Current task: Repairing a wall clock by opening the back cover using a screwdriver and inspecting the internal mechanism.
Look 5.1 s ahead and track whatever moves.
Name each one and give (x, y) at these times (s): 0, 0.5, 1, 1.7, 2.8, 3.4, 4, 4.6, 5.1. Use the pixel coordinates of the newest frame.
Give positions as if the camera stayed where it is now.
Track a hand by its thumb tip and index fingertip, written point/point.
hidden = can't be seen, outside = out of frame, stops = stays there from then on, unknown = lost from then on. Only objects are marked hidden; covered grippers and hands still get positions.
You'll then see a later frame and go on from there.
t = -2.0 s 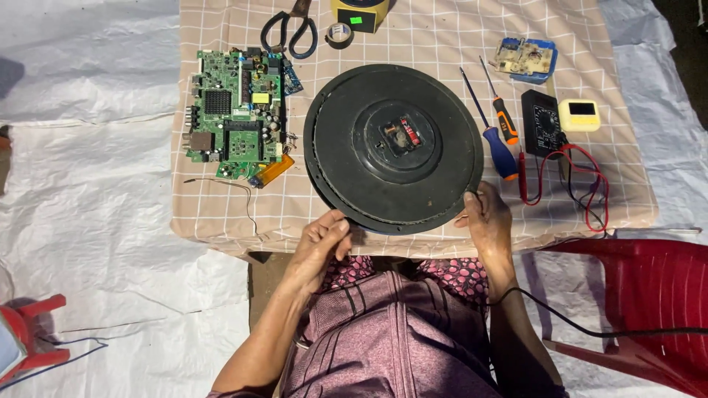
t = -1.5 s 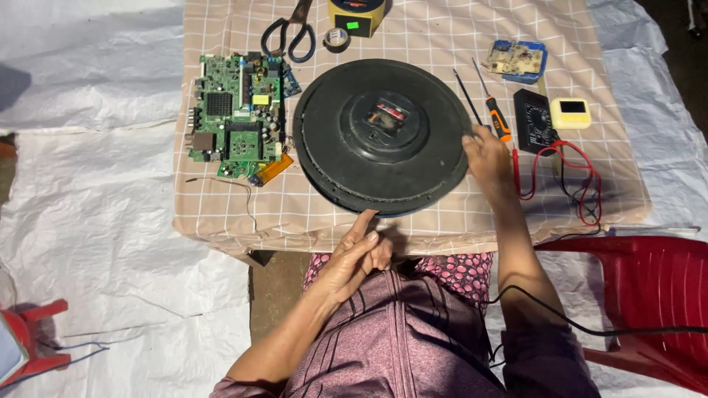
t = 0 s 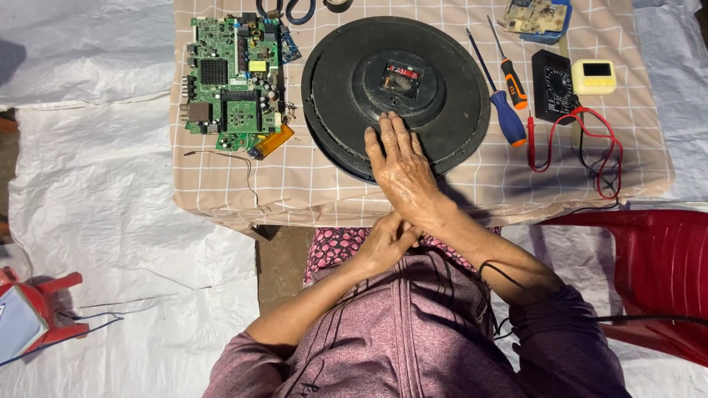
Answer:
round black wall clock: (396, 99) (396, 100) (397, 97) (396, 92) (383, 94) stops
left hand: (416, 230)/(421, 227) (302, 144)/(298, 132) (328, 135)/(332, 139) (319, 125)/(323, 126) (305, 122)/(309, 121) (306, 129)/(311, 127) (306, 137)/(305, 129) (311, 145)/(301, 124) (312, 156)/(296, 136)
right hand: (382, 156)/(370, 132) (384, 158)/(370, 133) (388, 159)/(374, 132) (508, 140)/(533, 113) (462, 147)/(456, 132) (460, 150)/(454, 132) (460, 150)/(453, 134) (462, 150)/(457, 132) (474, 130)/(473, 109)

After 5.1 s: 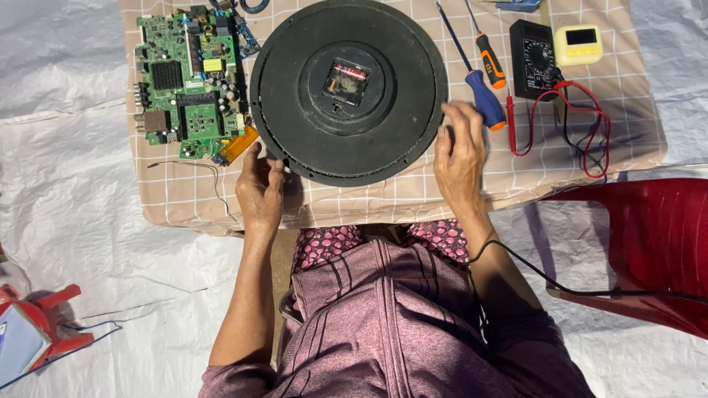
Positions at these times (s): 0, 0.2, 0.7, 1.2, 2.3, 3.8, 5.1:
round black wall clock: (348, 92) (347, 92) (348, 94) (345, 96) (360, 81) stops
blue-handled screwdriver: (476, 80) (476, 80) (476, 80) (476, 80) (476, 80) (536, 113) (500, 103)
left hand: (279, 163)/(261, 144) (279, 167)/(264, 149) (287, 172)/(268, 156) (254, 111)/(236, 110) (297, 122)/(273, 96) (312, 212)/(314, 220) (327, 201)/(331, 202)
right hand: (445, 126)/(442, 103) (439, 65)/(447, 41) (401, 22)/(410, 8) (425, 75)/(448, 47) (476, 111)/(499, 80) (649, 116)/(636, 95) (522, 84)/(532, 70)

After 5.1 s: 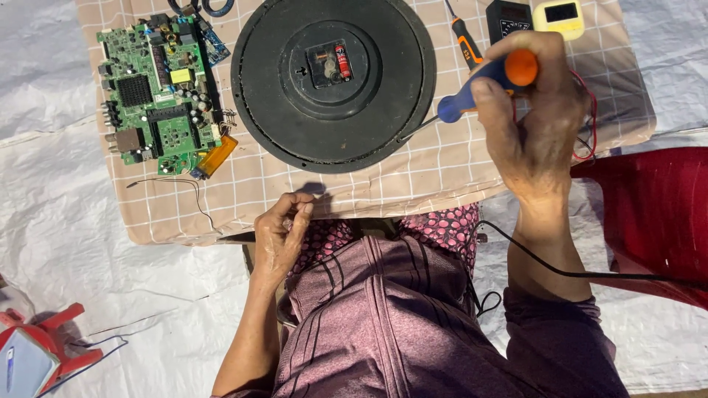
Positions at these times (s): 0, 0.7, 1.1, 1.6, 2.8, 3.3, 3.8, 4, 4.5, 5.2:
blue-handled screwdriver: (465, 99) (442, 109) (437, 116) (420, 119) (418, 110) (419, 124) (407, 129) (404, 120) (438, 123) (457, 73)
left hand: (307, 207)/(313, 206) (310, 208)/(318, 207) (312, 209)/(318, 207) (313, 194)/(321, 190) (328, 178)/(296, 150) (329, 176)/(296, 150) (329, 176)/(297, 149) (325, 177)/(295, 150) (269, 185)/(255, 165) (283, 161)/(246, 145)
right hand: (487, 77)/(496, 60) (459, 125)/(442, 64) (440, 121)/(426, 76) (404, 124)/(424, 87) (422, 85)/(440, 55) (439, 119)/(422, 79) (402, 128)/(404, 78) (395, 101)/(418, 44) (471, 108)/(471, 77) (468, 98)/(483, 84)

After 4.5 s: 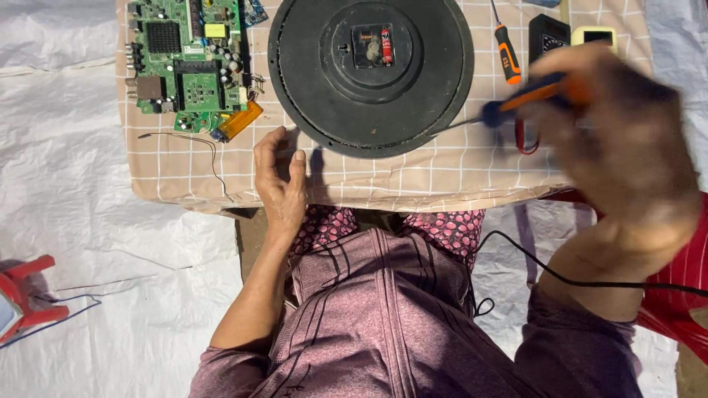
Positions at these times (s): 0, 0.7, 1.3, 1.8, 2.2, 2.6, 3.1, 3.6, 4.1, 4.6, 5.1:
blue-handled screwdriver: (509, 108) (507, 74) (493, 57) (472, 69) (473, 71) (476, 68) (472, 66) (467, 71) (467, 67) (486, 55) (501, 57)
left hand: (298, 153)/(284, 131) (309, 133)/(275, 111) (303, 129)/(280, 107) (302, 127)/(276, 105) (302, 125)/(275, 103) (301, 125)/(276, 104) (300, 121)/(276, 101) (300, 121)/(277, 103) (300, 122)/(276, 102) (304, 126)/(280, 103) (305, 128)/(280, 106)
right hand: (529, 103)/(537, 72) (502, 101)/(520, 90) (479, 96)/(486, 76) (474, 95)/(472, 88) (472, 93)/(472, 88) (469, 92)/(473, 87) (471, 91)/(473, 83) (471, 93)/(470, 86) stops

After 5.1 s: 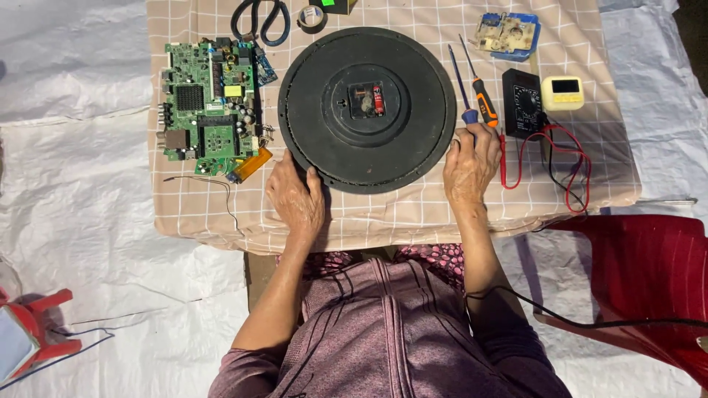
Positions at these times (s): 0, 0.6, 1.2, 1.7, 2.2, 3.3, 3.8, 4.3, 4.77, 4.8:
round black wall clock: (367, 109) (367, 109) (365, 112) (366, 125) (367, 134) (369, 135) (366, 134) (374, 126) (378, 131) (379, 130)
blue-handled screwdriver: (469, 112) (474, 107) (477, 124) stops
left hand: (309, 170)/(288, 152) (309, 171)/(287, 151) (296, 148)/(278, 133) (291, 149)/(273, 133) (291, 148)/(274, 135) (291, 152)/(277, 136) (289, 151)/(278, 136) (294, 136)/(282, 121) (295, 125)/(283, 112) (295, 126)/(283, 112)
right hand: (454, 140)/(456, 131) (460, 135)/(467, 123) (438, 110)/(456, 106) (442, 143)/(458, 138) (439, 160)/(457, 149) (449, 151)/(460, 142) (433, 92)/(445, 90) (454, 95)/(463, 96) (456, 98)/(467, 106) (456, 97)/(466, 106)

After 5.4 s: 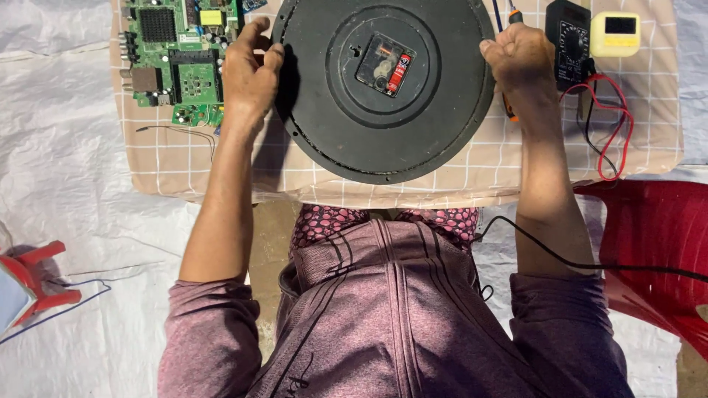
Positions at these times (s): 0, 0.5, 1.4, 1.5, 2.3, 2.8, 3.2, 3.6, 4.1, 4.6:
left hand: (275, 47)/(270, 21) (277, 59)/(276, 43) (279, 41)/(278, 35) (277, 40)/(277, 35) (272, 41)/(281, 37) (279, 42)/(283, 38) (275, 38)/(283, 32) (275, 31)/(284, 28) (277, 25)/(278, 26) (270, 118)/(254, 98)
right hand: (485, 42)/(492, 55) (479, 42)/(504, 59) (478, 123)/(475, 135) (469, 150)/(470, 177) (478, 138)/(470, 143) (490, 131)/(485, 116) (489, 131)/(487, 114) (499, 129)/(492, 119) (487, 131)/(482, 120) (514, 72)/(514, 58)

